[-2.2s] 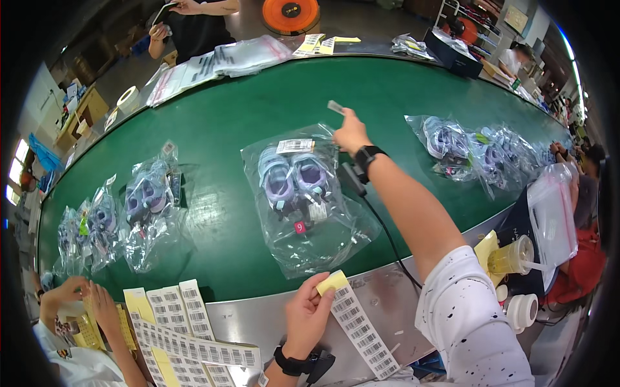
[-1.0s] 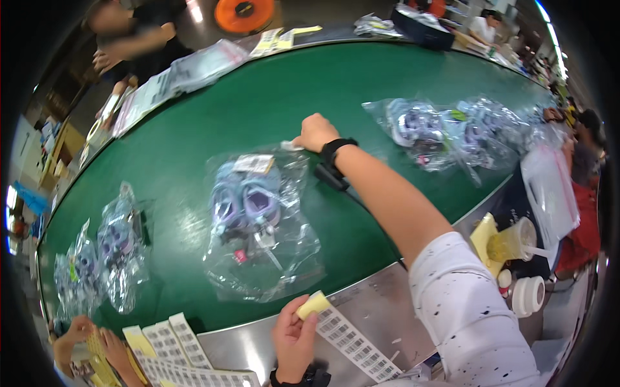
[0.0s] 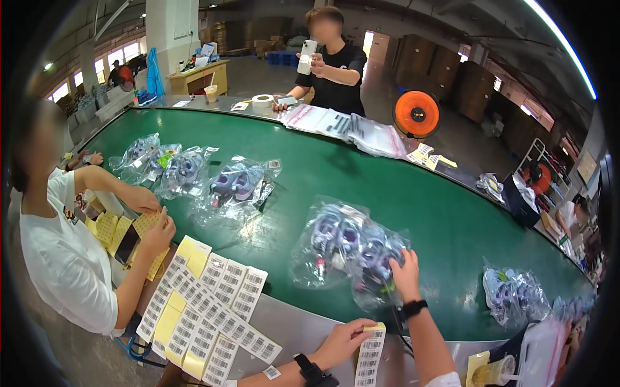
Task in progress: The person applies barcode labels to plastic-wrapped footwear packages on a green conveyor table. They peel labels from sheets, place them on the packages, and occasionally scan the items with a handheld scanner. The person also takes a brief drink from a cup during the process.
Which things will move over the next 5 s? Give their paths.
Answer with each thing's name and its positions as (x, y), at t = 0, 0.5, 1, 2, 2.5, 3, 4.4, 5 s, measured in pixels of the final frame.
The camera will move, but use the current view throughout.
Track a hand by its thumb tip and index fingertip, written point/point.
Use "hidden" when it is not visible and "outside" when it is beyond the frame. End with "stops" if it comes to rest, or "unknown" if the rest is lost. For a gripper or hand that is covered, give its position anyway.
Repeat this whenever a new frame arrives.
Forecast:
barcode label strip with yellow backing: (369, 356) (362, 370) (377, 365) (393, 354) (396, 352) (402, 349) (406, 348) (402, 357)
bagged blue shoes with brown tag: (380, 261) (374, 249) stops
bagged blue shoes with green tag: (509, 295) (509, 295) (509, 295) (509, 295) (509, 295) (509, 295) (480, 280) (427, 271)
small white barcode sticker: hidden hidden (367, 337) (416, 256) (400, 188) (416, 214) (382, 227) (382, 227)
left hand: (369, 334)/(373, 325) (366, 332)/(370, 326) (378, 330)/(381, 324) (385, 332)/(386, 318) (391, 331)/(390, 317) (395, 326)/(395, 314) (399, 323)/(398, 309) (402, 327)/(404, 318)
right hand: (391, 262)/(403, 250) (378, 331)/(379, 328) (394, 327)/(396, 325) (433, 260)/(432, 255) (400, 224)/(409, 203) (426, 220)/(428, 219) (489, 265)/(493, 261) (391, 229)/(394, 227)

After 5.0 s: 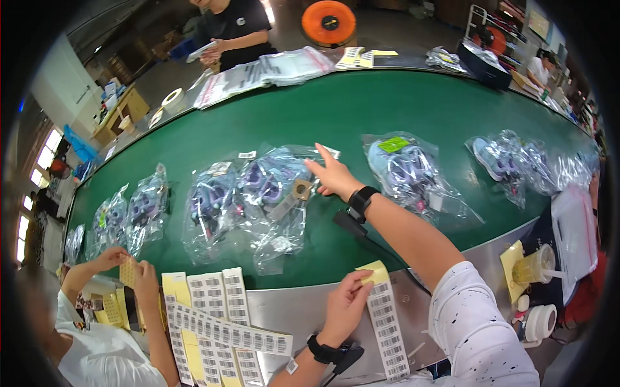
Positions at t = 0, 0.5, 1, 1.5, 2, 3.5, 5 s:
barcode label strip with yellow backing: (386, 324) (359, 328) (359, 355) (361, 352) (383, 317) (384, 313) (387, 308)
bagged blue and purple shoes: (499, 160) (499, 160) (499, 160) (499, 160) (499, 160) (412, 178) (340, 195)
small white barcode sticker: hidden hidden (362, 321) (363, 315) (423, 147) hidden hidden
left hand: (370, 285)/(370, 272) (339, 294)/(333, 277) (360, 324)/(362, 312) (363, 320)/(363, 301) (374, 289)/(365, 265) (375, 287)/(371, 270) (373, 290)/(363, 265)
right hand: (306, 164)/(318, 155) (345, 243)/(341, 240) (376, 322)/(372, 317) (380, 319)/(374, 314) (430, 147)/(429, 149) (414, 182)/(420, 158) (417, 140)/(419, 134)

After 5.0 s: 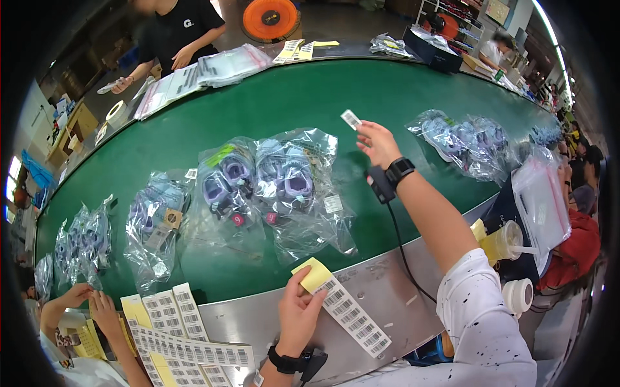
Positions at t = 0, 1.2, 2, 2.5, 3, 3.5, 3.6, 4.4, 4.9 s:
barcode label strip with yellow backing: (344, 310) (344, 307) (350, 320) (362, 317) (366, 310) (370, 308) (372, 303) (379, 301) (394, 302)
bagged blue and purple shoes: (441, 135) (436, 140) (340, 176) stops
bagged blue and purple shoes: hidden (477, 141) (477, 141) (477, 141) (477, 141) (477, 141) (477, 141) (411, 171) (390, 172)
small white barcode sticker: (351, 119) (302, 141) stops
small white barcode sticker: hidden hidden (326, 285) (346, 280) (377, 125) (366, 134) (366, 136) (361, 132) (361, 132)
left hand: (325, 292)/(310, 268) (322, 293)/(300, 268) (325, 292)/(323, 282) (349, 292)/(338, 269) (356, 290)/(341, 269) (359, 287)/(345, 264) (363, 286)/(346, 261) (372, 284)/(366, 268) (378, 282)/(372, 268)
right hand: (356, 128)/(359, 122) (444, 154)/(443, 146) (344, 282)/(342, 276) (362, 283)/(365, 278) (385, 121)/(385, 123) (374, 130)/(376, 129) (383, 135)/(387, 124) (398, 184)/(393, 164) (396, 267)/(395, 262)

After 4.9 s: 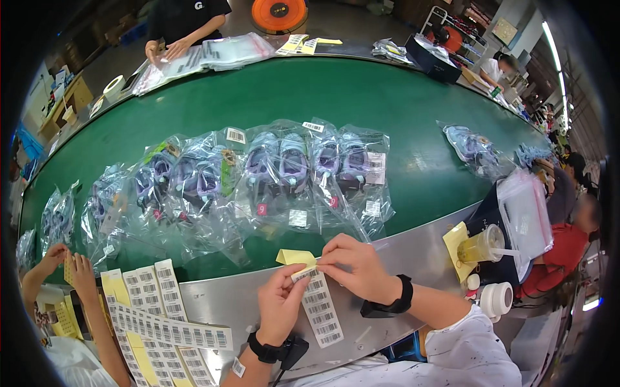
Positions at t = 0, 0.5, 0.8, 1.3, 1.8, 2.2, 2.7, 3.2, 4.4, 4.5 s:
barcode label strip with yellow backing: (319, 305) (330, 295) (341, 288) (347, 283) (349, 280) (359, 286) (361, 261) (361, 261) (337, 286) (338, 286)
bagged blue and purple shoes: (468, 145) (468, 145) (468, 145) (468, 145) (468, 145) (468, 145) (459, 135) (448, 138) (341, 167) (341, 167)
small white barcode sticker: (304, 272) (361, 200) (389, 123) (377, 123) (381, 127) (383, 121) stops
left hand: (306, 282)/(302, 266) (321, 282)/(309, 257) (330, 275)/(316, 249) (337, 272)/(322, 246) (344, 279)/(330, 251) (347, 270)/(330, 242) (348, 245)/(341, 235) (351, 247)/(343, 233) (325, 267)/(326, 257) (326, 266)/(326, 257)
right hand: (323, 269)/(323, 264) (373, 196)/(374, 197) (387, 120)/(386, 126) (375, 119)/(374, 122) (375, 131)/(380, 125) (408, 123)/(408, 114) (454, 147)/(455, 147) (428, 138)/(428, 135) (342, 259)/(340, 255) (343, 259)/(341, 255)

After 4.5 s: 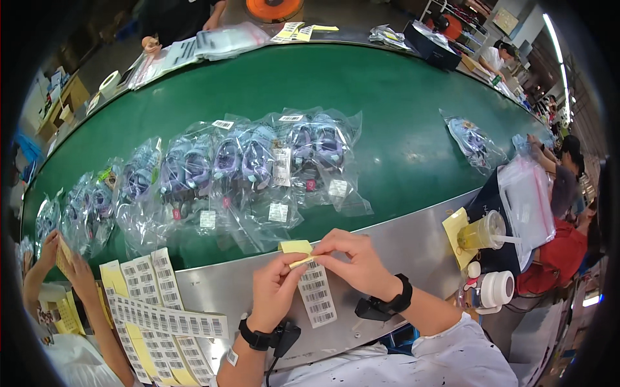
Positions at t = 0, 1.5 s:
barcode label strip with yellow backing: (315, 289) (332, 261)
small white barcode sticker: (302, 261) (380, 112)
left hand: (302, 267)/(302, 255) (327, 253)/(316, 228)
right hand: (320, 258)/(318, 254) (376, 124)/(382, 117)

